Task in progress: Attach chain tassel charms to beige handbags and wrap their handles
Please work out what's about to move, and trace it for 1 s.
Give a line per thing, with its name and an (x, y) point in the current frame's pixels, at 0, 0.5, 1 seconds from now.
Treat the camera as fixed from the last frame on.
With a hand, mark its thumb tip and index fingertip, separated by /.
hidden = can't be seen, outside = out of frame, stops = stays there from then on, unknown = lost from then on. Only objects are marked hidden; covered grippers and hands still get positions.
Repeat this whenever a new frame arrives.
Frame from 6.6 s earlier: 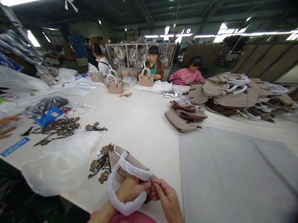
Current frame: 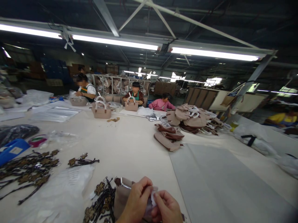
right hand: (155, 191)/(153, 200) (156, 187)/(154, 190) (154, 182)/(156, 191)

